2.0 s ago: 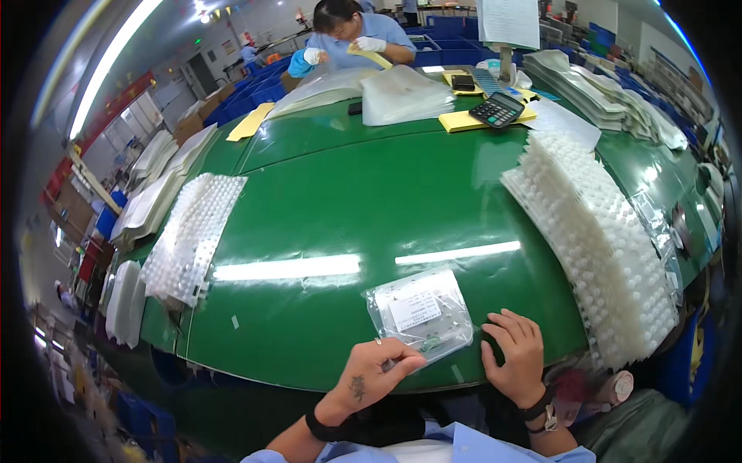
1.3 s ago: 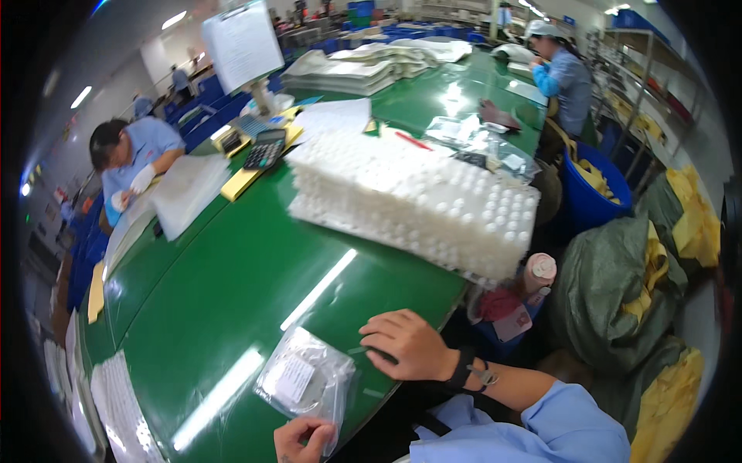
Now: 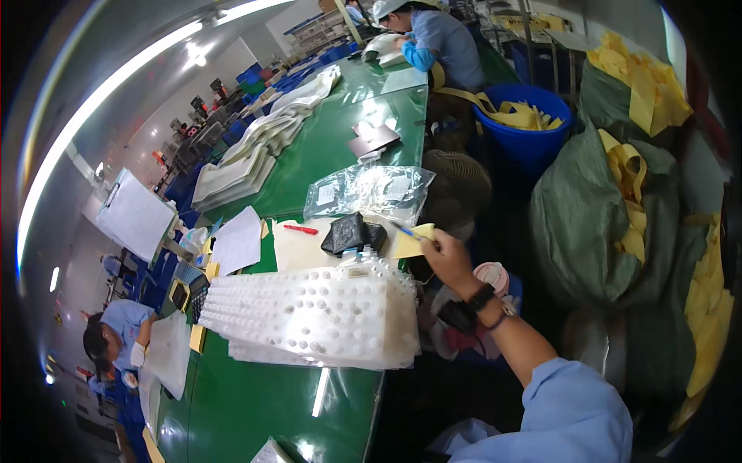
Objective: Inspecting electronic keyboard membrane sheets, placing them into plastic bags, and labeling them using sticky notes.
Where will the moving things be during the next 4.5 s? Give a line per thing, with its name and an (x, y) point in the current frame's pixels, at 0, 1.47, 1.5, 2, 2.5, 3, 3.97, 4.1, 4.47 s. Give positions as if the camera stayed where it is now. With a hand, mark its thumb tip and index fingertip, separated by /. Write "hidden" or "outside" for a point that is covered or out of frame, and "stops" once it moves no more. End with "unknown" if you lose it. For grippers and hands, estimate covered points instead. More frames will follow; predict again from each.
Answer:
blue pen with yellow band: (410, 233) outside outside outside (312, 449) (314, 455) (314, 462) stops
yellow sticky note: (412, 242) outside outside outside outside outside stops
right hand: (424, 238)/(427, 240) outside/(314, 461) (323, 462)/(311, 458) outside (294, 447)/(300, 457) outside stops

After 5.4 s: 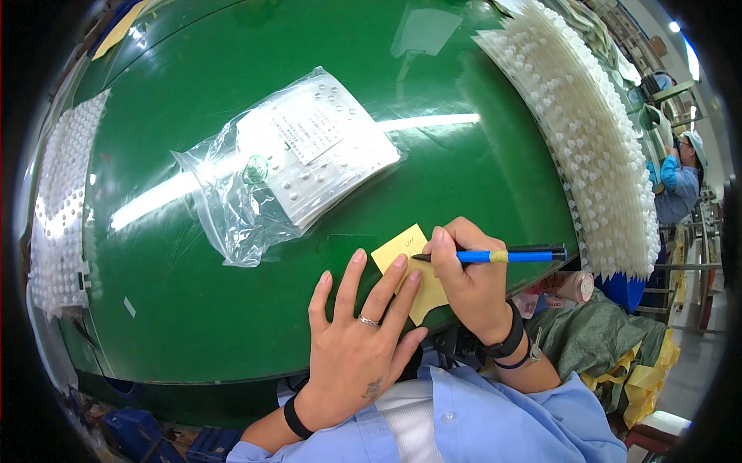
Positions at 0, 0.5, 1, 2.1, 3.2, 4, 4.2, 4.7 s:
right hand: (432, 233)/(438, 254) (439, 231)/(437, 249) (436, 234)/(436, 251) (442, 233)/(443, 253) (446, 234)/(444, 250) (472, 227)/(457, 200) (468, 228)/(451, 201) (464, 236)/(455, 202)

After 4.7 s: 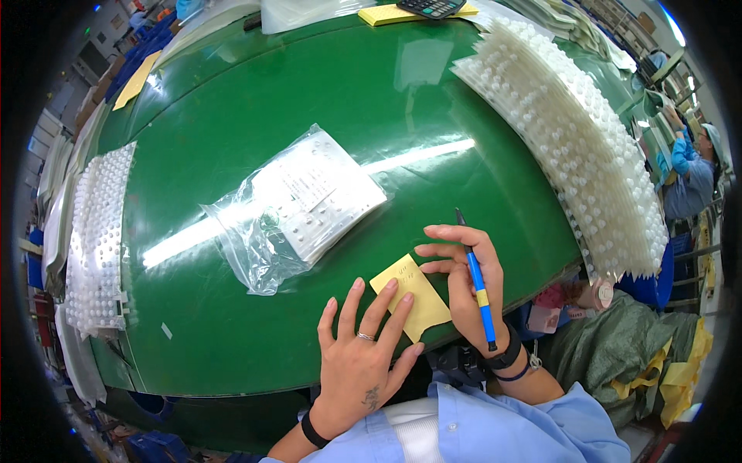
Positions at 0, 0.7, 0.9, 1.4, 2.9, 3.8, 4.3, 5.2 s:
blue pen with yellow band: (478, 281) (470, 283) (472, 279) (533, 266) (514, 335) (459, 287) (461, 290) (469, 288)
yellow sticky note: (412, 297) (413, 296) (413, 296) (413, 297) (429, 300) (414, 301) stops
right hand: (453, 259)/(439, 230) (445, 265)/(434, 228) (463, 272)/(472, 199) (537, 241)/(544, 188) (481, 293)/(463, 273) (407, 273)/(414, 290) (409, 272)/(421, 290) (413, 271)/(423, 291)

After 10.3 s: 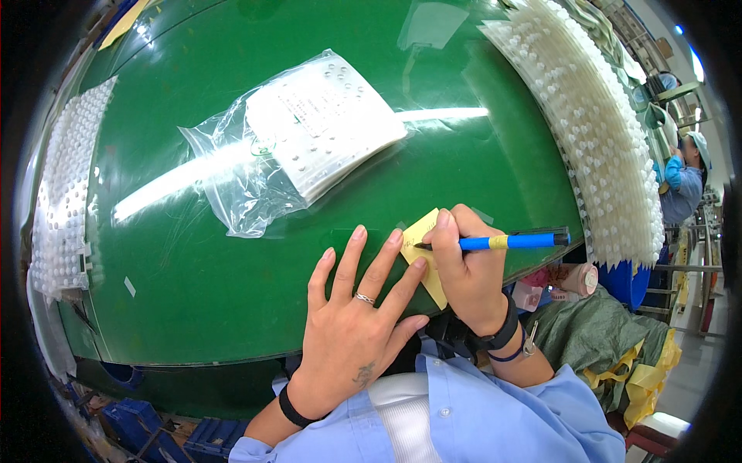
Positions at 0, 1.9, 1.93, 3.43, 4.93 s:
blue pen with yellow band: (492, 242) (510, 278) (507, 276) (472, 381) (321, 306)
yellow sticky note: hidden (437, 258) (436, 258) (402, 400) hidden
right hand: (437, 215)/(441, 243) (472, 236)/(478, 205) (476, 242)/(483, 209) (424, 376)/(421, 353) (306, 296)/(299, 286)

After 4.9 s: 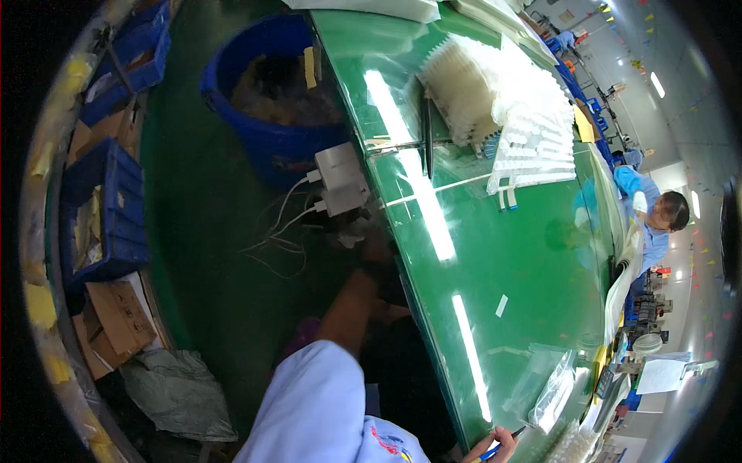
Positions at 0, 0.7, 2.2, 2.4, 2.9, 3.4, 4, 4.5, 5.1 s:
clear plastic bag of white membrane sheets: (545, 388) (545, 388) (537, 404) (528, 421) (520, 440) (514, 440) (523, 449) (505, 446) (502, 442)
blue pen with yellow band: (496, 449) (399, 386) hidden hidden hidden hidden hidden hidden hidden
left hand: (404, 227)/(401, 229) (380, 419)/(377, 416) (495, 452)/(525, 441) (486, 455)/(499, 449) outside outside (551, 449)/(544, 454) (543, 441)/(544, 429) (506, 444)/(518, 419)
right hand: (488, 436)/(495, 432) (440, 431)/(461, 410) (509, 445)/(513, 436) outside outside outside outside outside/(507, 459) outside/(513, 453)

